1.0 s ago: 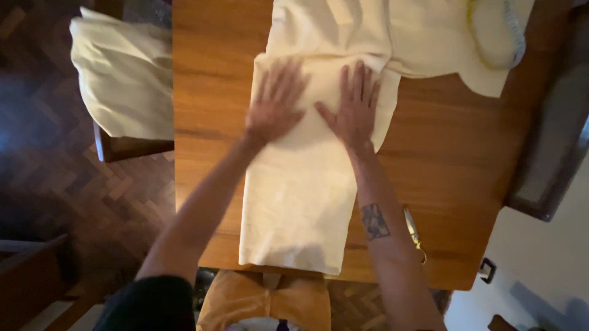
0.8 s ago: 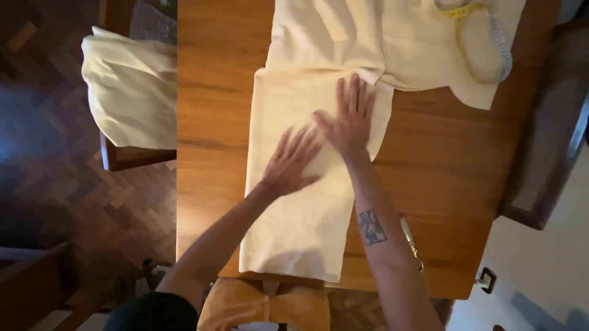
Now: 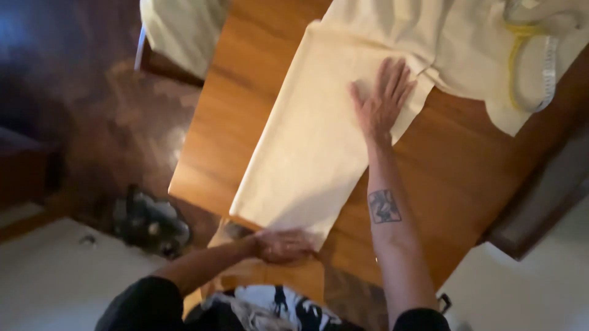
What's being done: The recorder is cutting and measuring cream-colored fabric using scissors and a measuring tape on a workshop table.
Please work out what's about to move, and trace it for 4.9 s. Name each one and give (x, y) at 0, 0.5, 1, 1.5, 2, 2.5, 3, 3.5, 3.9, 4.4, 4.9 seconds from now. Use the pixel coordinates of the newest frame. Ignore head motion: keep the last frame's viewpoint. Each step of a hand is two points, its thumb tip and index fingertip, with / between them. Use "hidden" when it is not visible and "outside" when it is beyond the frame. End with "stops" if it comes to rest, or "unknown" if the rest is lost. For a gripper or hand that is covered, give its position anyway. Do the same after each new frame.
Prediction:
large cream fabric: (354, 83) (397, 73) (397, 73) (397, 73) (397, 73) (429, 29) (426, 10) (414, 10) stops
left hand: (307, 199)/(317, 176) (234, 234)/(241, 216) (116, 220)/(123, 199) (135, 100)/(153, 83) outside outside outside outside outside unknown
right hand: (349, 88)/(387, 62) (296, 219)/(320, 209) (242, 232)/(272, 232) (250, 101)/(286, 110) outside outside outside outside outside outside outside

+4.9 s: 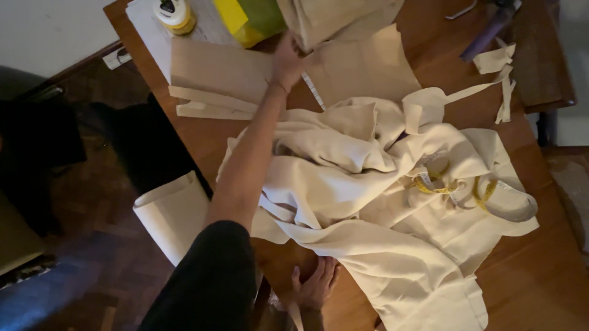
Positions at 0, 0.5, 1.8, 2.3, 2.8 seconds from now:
brown paper pattern sheet: (361, 69) (377, 74) (224, 56) (232, 50) hidden
white printed paper sheet: (311, 88) (320, 95) (213, 109) (229, 95) (229, 95)
left hand: (322, 52)/(307, 27) (334, 71)/(326, 57) (171, 59)/(165, 59) outside unknown

